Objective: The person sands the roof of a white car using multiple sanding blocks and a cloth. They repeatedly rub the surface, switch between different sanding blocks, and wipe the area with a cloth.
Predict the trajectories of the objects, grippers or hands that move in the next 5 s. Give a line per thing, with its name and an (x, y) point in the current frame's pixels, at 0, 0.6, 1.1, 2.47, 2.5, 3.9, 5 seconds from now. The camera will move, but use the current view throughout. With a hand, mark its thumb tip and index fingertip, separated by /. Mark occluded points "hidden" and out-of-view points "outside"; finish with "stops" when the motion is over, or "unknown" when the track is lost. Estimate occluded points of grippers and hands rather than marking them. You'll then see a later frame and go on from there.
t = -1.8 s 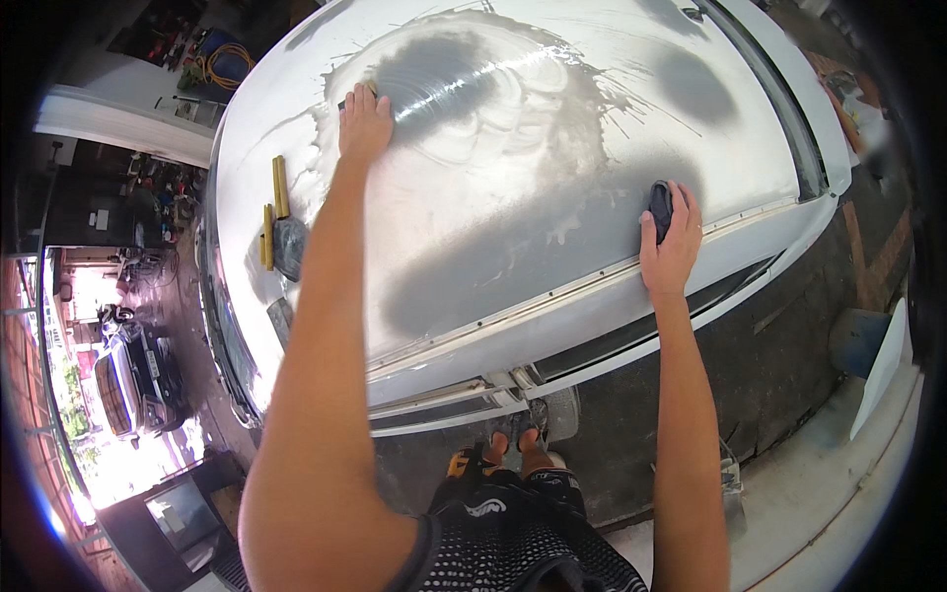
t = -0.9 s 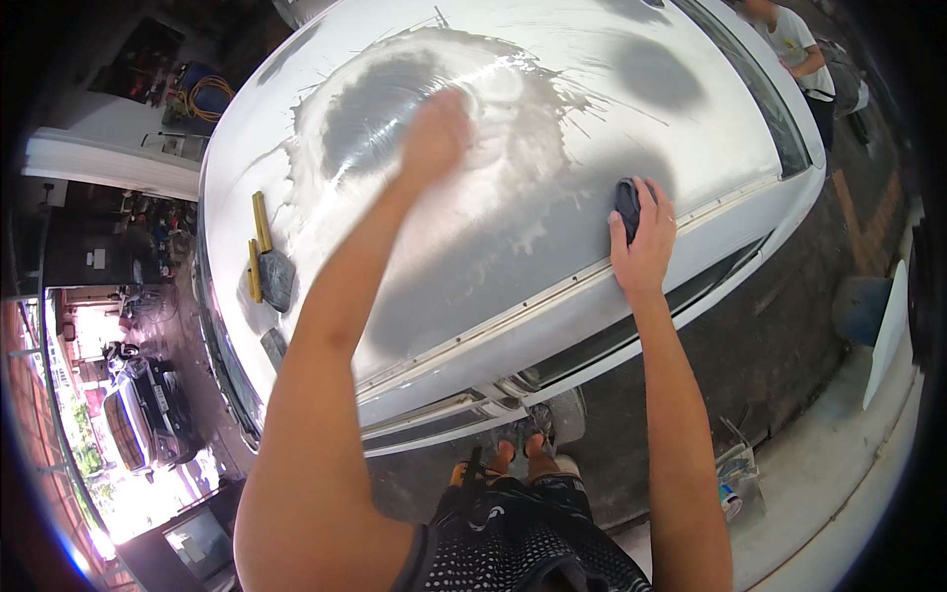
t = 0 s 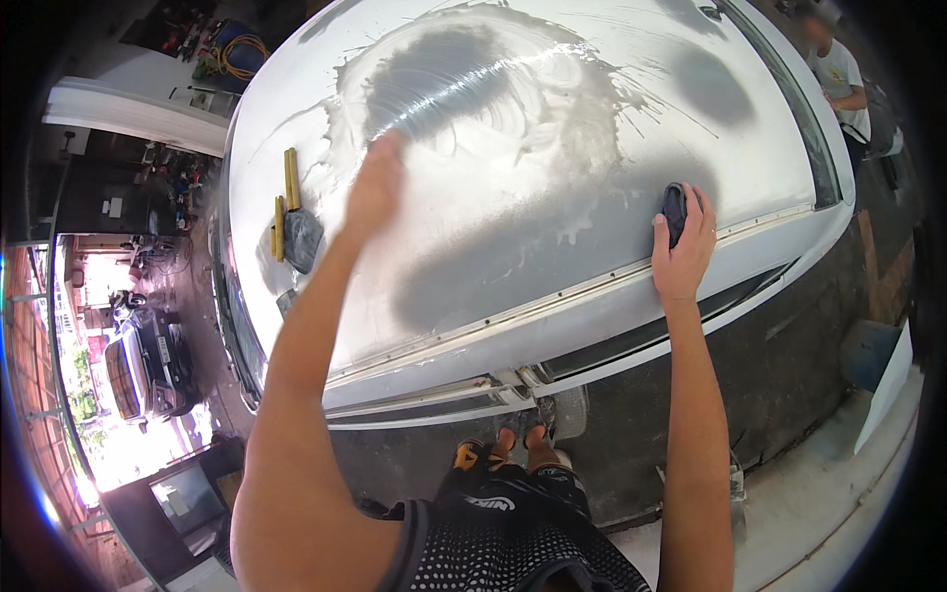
left hand: (409, 164)/(404, 136) (437, 158)/(417, 125) (565, 109)/(544, 67) (450, 88)/(432, 63) (470, 95)/(453, 67) (473, 134)/(461, 101) (526, 87)/(517, 59)

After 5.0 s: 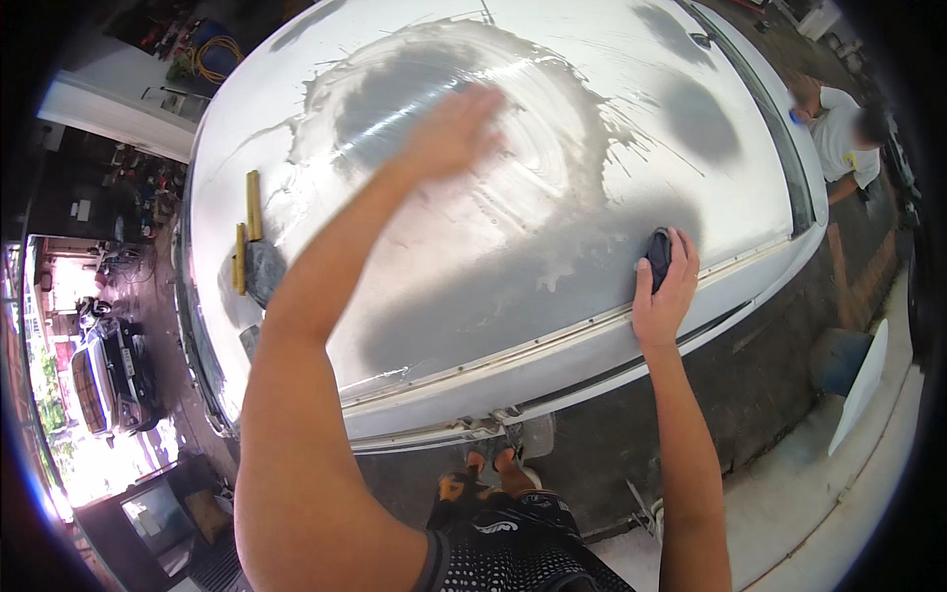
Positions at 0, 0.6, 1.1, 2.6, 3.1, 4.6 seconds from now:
dark cloth: (658, 256) (641, 245) (657, 234) (592, 287) stops
yellow-backed gray sandpaper: hidden hidden (301, 322) (316, 324) (322, 321) (312, 332)
blue sanding block: hidden (257, 401) (257, 401) (257, 401) (257, 401) (375, 125)
black sandpaper sheet: (250, 342) (250, 342) (250, 342) (255, 358) (303, 280) (338, 303)
left hand: (476, 109)/(467, 76) (373, 178)/(357, 150) (304, 340)/(305, 323) (363, 346)/(316, 314) (367, 346)/(325, 315) (362, 356)/(318, 323)
right hand: (646, 259)/(670, 227) (631, 248)/(656, 216) (643, 235)/(667, 210) (257, 341)/(262, 314) (320, 257)/(322, 245) (419, 124)/(424, 115)

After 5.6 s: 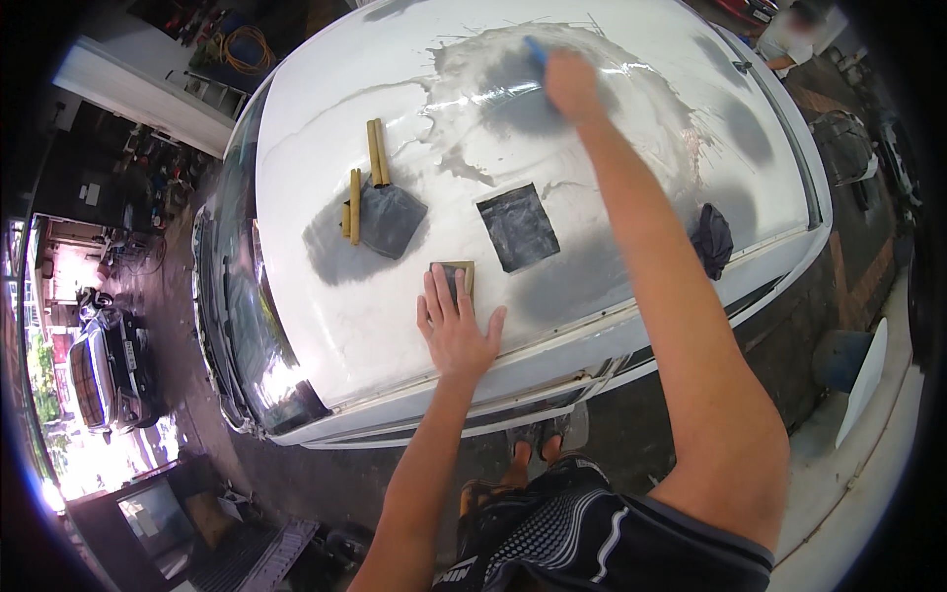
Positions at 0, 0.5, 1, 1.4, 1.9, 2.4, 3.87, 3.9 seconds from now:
dark cloth: (712, 240) (712, 240) (710, 248) (704, 279) (624, 508) (658, 552) (671, 517) (670, 518)
yellow-backed gray sandpaper: (453, 281) (443, 277) (441, 275) (455, 263) (570, 420) (680, 501) (631, 451) (634, 454)
blue sanding block: (539, 59) (508, 154) (639, 214) stops
left hand: (498, 308)/(455, 273) (489, 302)/(446, 269) (485, 297)/(445, 267) (463, 282)/(448, 261) (552, 408)/(574, 393) (664, 533)/(675, 487) (637, 452)/(641, 441) (641, 452)/(646, 441)
right hand: (552, 68)/(556, 65) (508, 173)/(517, 153) (652, 205)/(677, 179) (696, 247)/(701, 237) (638, 460)/(626, 455) (689, 503)/(677, 492) (707, 493)/(709, 475) (699, 493)/(701, 475)

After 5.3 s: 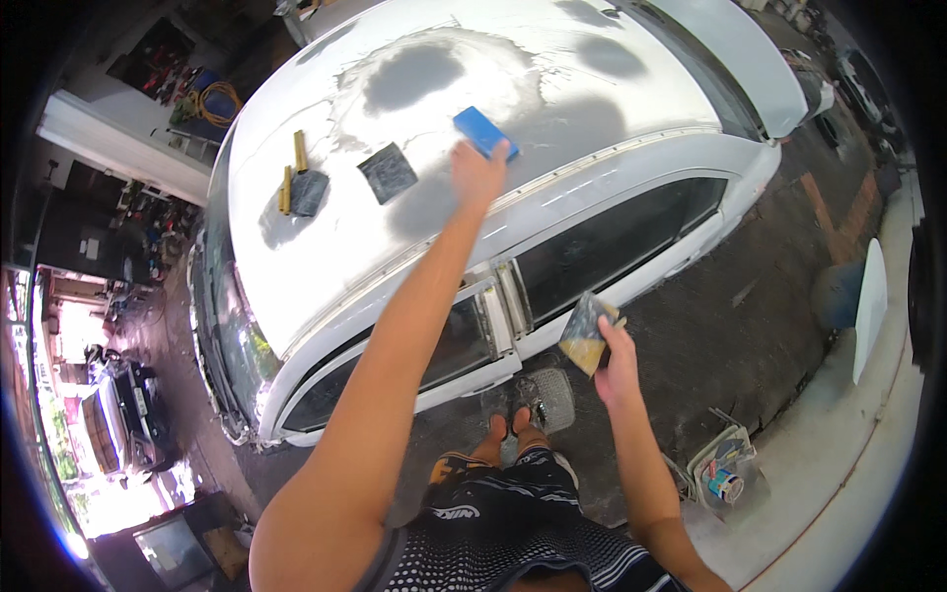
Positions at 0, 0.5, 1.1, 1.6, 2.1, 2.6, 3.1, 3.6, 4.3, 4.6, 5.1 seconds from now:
dark cloth: (604, 355) (610, 403) (538, 401) (540, 422) (523, 423) (516, 425) (497, 442) (508, 425) (513, 438) (540, 454) (554, 455)
yellow-backed gray sandpaper: (587, 333) (613, 372) (540, 368) (534, 392) (516, 401) (510, 408) (509, 405) (501, 396) (512, 405) (534, 430) (535, 440)
blue sanding block: (484, 135) (516, 165) (498, 408) (487, 435) (473, 444) (477, 437) (459, 449) (477, 417) (496, 420) (520, 453) (529, 457)
left hand: (520, 152)/(484, 150) (505, 161)/(506, 159) (496, 376)/(500, 346) (489, 404)/(491, 369) (471, 404)/(469, 370) (477, 400)/(476, 368) (456, 389)/(469, 361) (493, 406)/(491, 370) (493, 412)/(493, 375) (509, 442)/(525, 399) (516, 451)/(523, 392)
right hand: (608, 322)/(597, 314) (623, 376)/(617, 367) (551, 364)/(538, 357) (547, 379)/(536, 373) (529, 385)/(521, 374) (519, 392)/(509, 380) (485, 418)/(489, 396) (499, 390)/(503, 389) (492, 424)/(503, 396) (520, 447)/(529, 393) (551, 447)/(553, 394)

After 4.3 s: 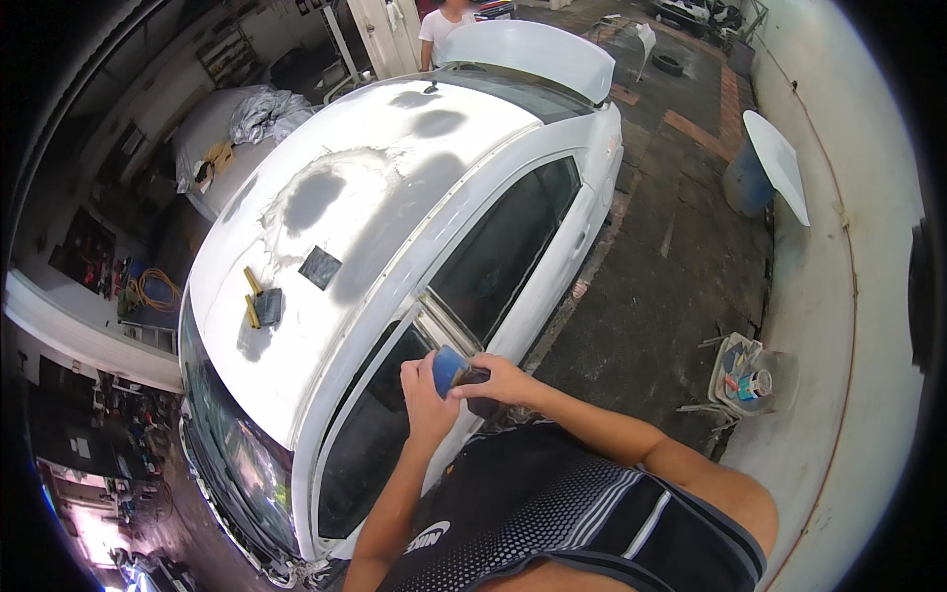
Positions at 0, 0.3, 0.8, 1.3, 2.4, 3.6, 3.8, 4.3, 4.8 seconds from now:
dark cloth: (482, 400) (504, 392) (515, 387) (521, 382) (512, 368) (401, 320) (424, 312) (304, 215) (427, 204)
yellow-backed gray sandpaper: (465, 373) (487, 376) (495, 385) (497, 387) (463, 357) (386, 408) (379, 381) (348, 239) (342, 230)
blue sanding block: (447, 370) (471, 376) (484, 379) (486, 375) (457, 362) (389, 408) (390, 390) (356, 239) (329, 239)
left hand: (455, 387)/(436, 354) (477, 399)/(466, 355) (486, 400)/(468, 360) (469, 383)/(476, 370) (473, 375)/(451, 347) (394, 410)/(380, 404) (383, 379)/(373, 374) (327, 220)/(329, 214) (342, 241)/(336, 229)
right hand: (456, 391)/(458, 375) (482, 390)/(468, 352) (503, 375)/(487, 346) (512, 370)/(495, 337) (496, 349)/(490, 330) (391, 296)/(387, 303) (418, 303)/(412, 300) (295, 214)/(309, 212) (428, 207)/(435, 197)

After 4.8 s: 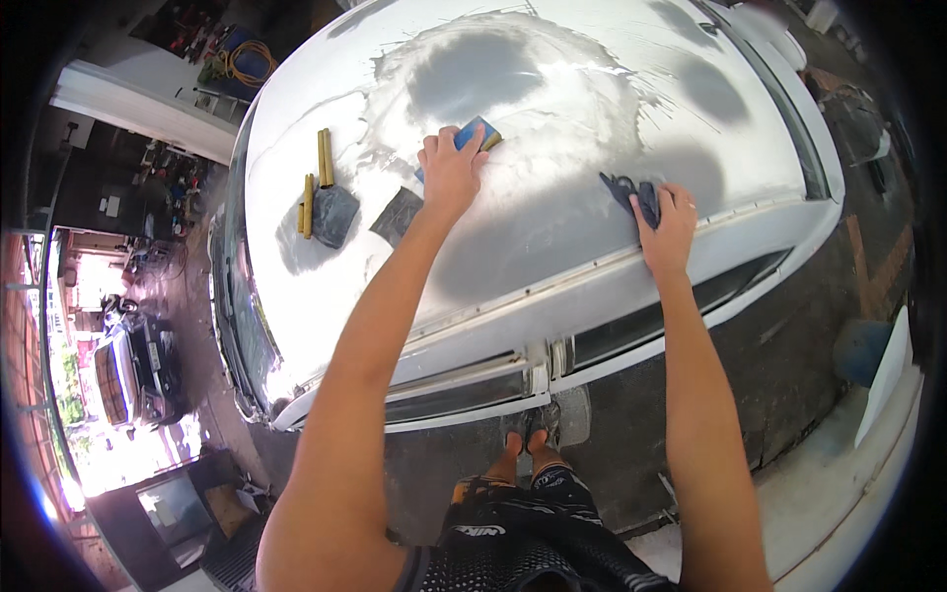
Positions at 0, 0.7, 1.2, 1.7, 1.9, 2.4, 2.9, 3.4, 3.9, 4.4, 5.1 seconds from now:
yellow-backed gray sandpaper: (490, 139) (440, 84) (451, 91) (477, 143) (433, 80) (459, 110) (464, 123) (426, 139) (449, 103) (436, 73) (449, 126)
blue sanding block: (463, 144) (414, 92) (429, 92) (458, 136) (414, 85) (439, 106) (443, 120) (409, 134) (427, 103) (418, 77) (431, 119)
left hand: (481, 157)/(481, 133) (435, 100)/(436, 80) (443, 102)/(443, 87) (460, 157)/(472, 134) (424, 90)/(430, 75) (436, 119)/(443, 98) (445, 135)/(455, 116) (411, 149)/(416, 127) (435, 110)/(446, 91) (427, 86)/(432, 70) (436, 133)/(442, 113)
right hand: (636, 204)/(654, 196) (619, 201)/(635, 191) (625, 204)/(641, 194) (638, 208)/(654, 198) (625, 203)/(640, 192) (630, 207)/(646, 196) (637, 207)/(654, 196) (636, 205)/(651, 195) (627, 201)/(642, 189) (622, 200)/(637, 190) (632, 207)/(646, 197)

